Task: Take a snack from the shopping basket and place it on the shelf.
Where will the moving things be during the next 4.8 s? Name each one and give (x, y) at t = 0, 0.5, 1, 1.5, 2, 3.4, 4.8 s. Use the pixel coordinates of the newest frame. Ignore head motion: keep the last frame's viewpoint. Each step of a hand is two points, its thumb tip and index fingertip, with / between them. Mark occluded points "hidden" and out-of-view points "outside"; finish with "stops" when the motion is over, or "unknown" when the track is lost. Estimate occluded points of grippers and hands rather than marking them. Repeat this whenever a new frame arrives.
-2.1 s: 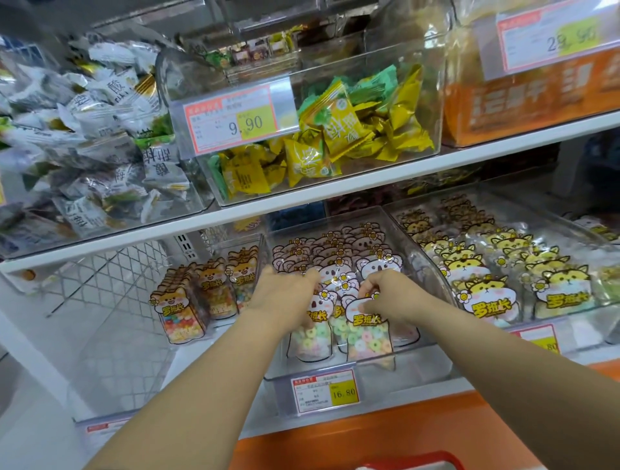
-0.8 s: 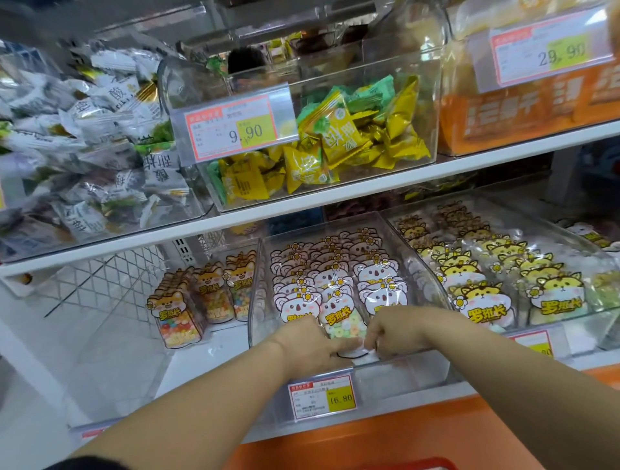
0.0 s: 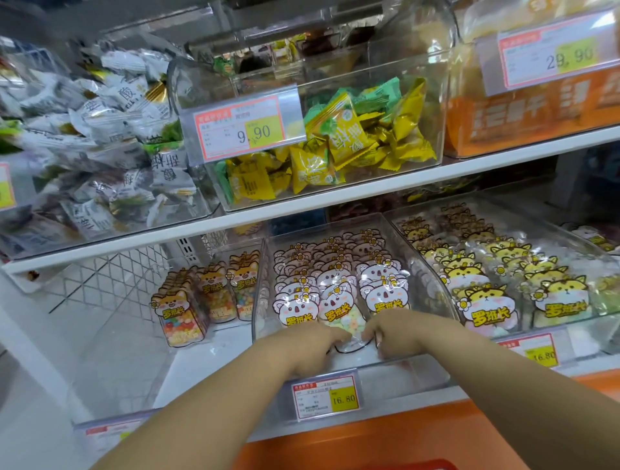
koala candy pouch: (342, 318) (344, 317) (342, 316) (345, 303) (346, 310) stops
left hand: (325, 352)/(351, 343) (348, 357)/(354, 312) (331, 339)/(342, 329) (326, 340)/(322, 331) (329, 345)/(334, 339) outside outside
right hand: (383, 348)/(361, 341) (391, 336)/(388, 344) (367, 341)/(369, 343) (339, 336)/(335, 321) (392, 341)/(383, 339) outside outside

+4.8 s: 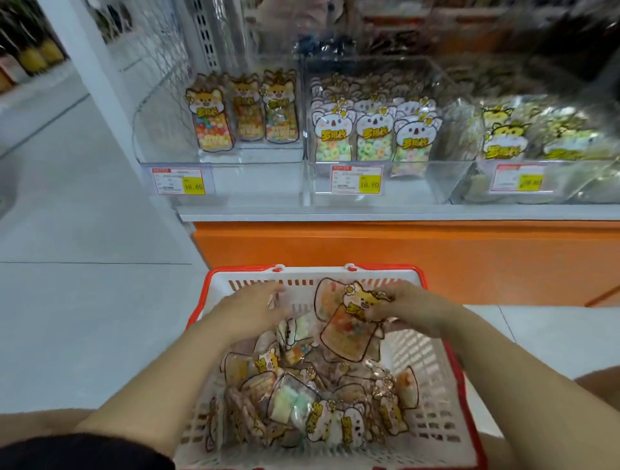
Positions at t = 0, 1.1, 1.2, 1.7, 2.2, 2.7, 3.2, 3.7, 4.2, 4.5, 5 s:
bunch of orange fox candy pouches: (349, 320) (370, 261) (330, 276) (333, 274) (277, 155) (256, 105) (268, 111) (261, 127) (252, 133) (253, 143) (273, 121)
left hand: (292, 307)/(290, 284) (283, 266)/(295, 263) (304, 280)/(303, 266) (285, 254)/(309, 256) (241, 147)/(238, 124) (230, 118)/(231, 102) (266, 128)/(258, 114) (259, 144)/(255, 125) (248, 155)/(236, 125) (248, 158)/(236, 134) (208, 103)/(216, 70)
right hand: (366, 319)/(362, 311) (396, 241)/(386, 245) (369, 265)/(360, 270) (344, 263)/(358, 267) (287, 133)/(298, 121) (262, 96)/(266, 84) (263, 105)/(269, 95) (247, 109)/(263, 101) (240, 148)/(257, 128) (247, 157)/(256, 134) (259, 127)/(273, 117)

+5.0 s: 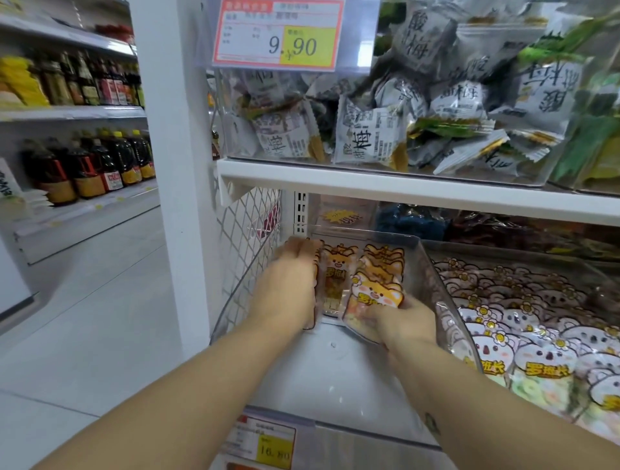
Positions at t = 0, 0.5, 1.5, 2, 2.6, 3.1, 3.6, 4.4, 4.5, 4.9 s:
bunch of orange fox candy pouches: (372, 305) (345, 299) (334, 291) (332, 292) (337, 296) (335, 300) (336, 302) stops
left hand: (302, 280)/(318, 244) (300, 288)/(311, 252) stops
right hand: (355, 313)/(371, 298) (335, 305)/(351, 294) (342, 295)/(366, 274) (337, 305)/(347, 280) (353, 260)/(348, 252) (348, 291)/(338, 248) (354, 286)/(355, 265) (352, 297)/(356, 288) (336, 298)/(348, 289) (341, 301)/(346, 305)

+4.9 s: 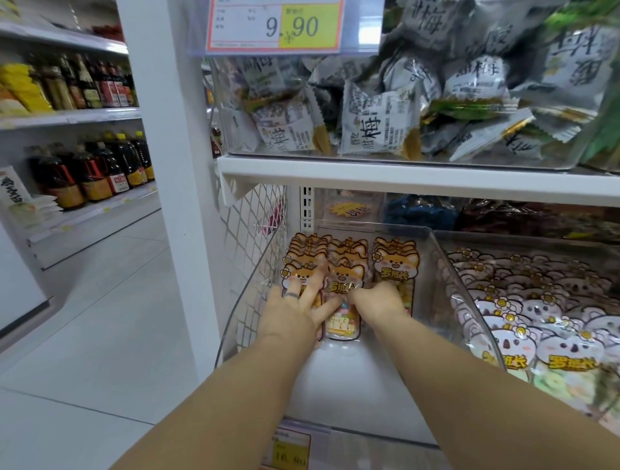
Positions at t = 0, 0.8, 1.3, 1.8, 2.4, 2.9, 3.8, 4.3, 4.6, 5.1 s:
bunch of orange fox candy pouches: (343, 300) (363, 292) (367, 295) (364, 295) (349, 297) (345, 292) (346, 295) stops
left hand: (321, 330)/(347, 291) (315, 313)/(328, 281) (307, 307)/(319, 295) (304, 321)/(314, 299) (307, 324)/(316, 298) (315, 331)/(334, 306) (312, 341)/(341, 319) (311, 337)/(337, 317) (311, 340)/(337, 321) (298, 294)/(314, 245)
right hand: (351, 296)/(357, 300) (376, 301)/(405, 279) (373, 298)/(384, 294) (378, 294)/(384, 294) (353, 306)/(362, 299) (356, 301)/(379, 289) (348, 297)/(359, 291) (347, 303)/(356, 290) (367, 299)/(374, 290) (351, 297)/(366, 293)

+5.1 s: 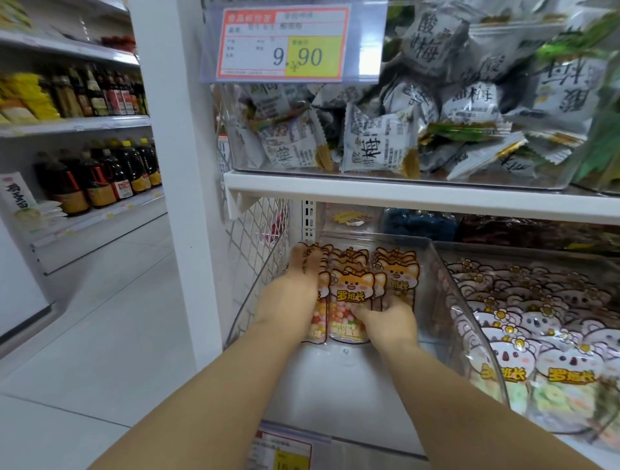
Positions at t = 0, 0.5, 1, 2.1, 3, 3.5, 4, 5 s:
left hand: (299, 302)/(315, 254) (298, 306)/(309, 264) (293, 303)/(308, 267) (297, 306)/(305, 261) (294, 312)/(305, 262) (300, 308)/(304, 263) (297, 318)/(312, 263) (315, 338)/(330, 319)
right hand: (351, 306)/(366, 302) (362, 316)/(366, 305) (384, 293)/(373, 298) (397, 292)/(380, 305) (388, 299)/(388, 291) (376, 313)/(377, 295) (378, 312)/(379, 297) (357, 334)/(379, 330)

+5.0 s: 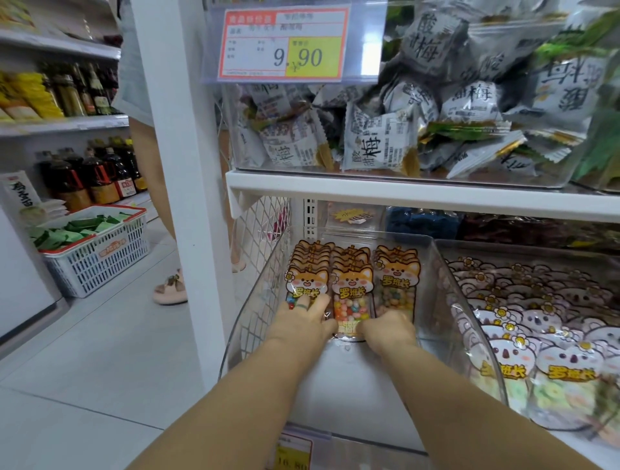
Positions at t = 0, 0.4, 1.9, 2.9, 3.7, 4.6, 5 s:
bunch of orange fox candy pouches: (352, 302) (349, 303) (362, 320) stops
left hand: (317, 335)/(332, 317) (314, 353)/(341, 332) outside outside outside outside outside
right hand: (359, 332)/(380, 328) (362, 331)/(372, 333) outside outside outside outside outside

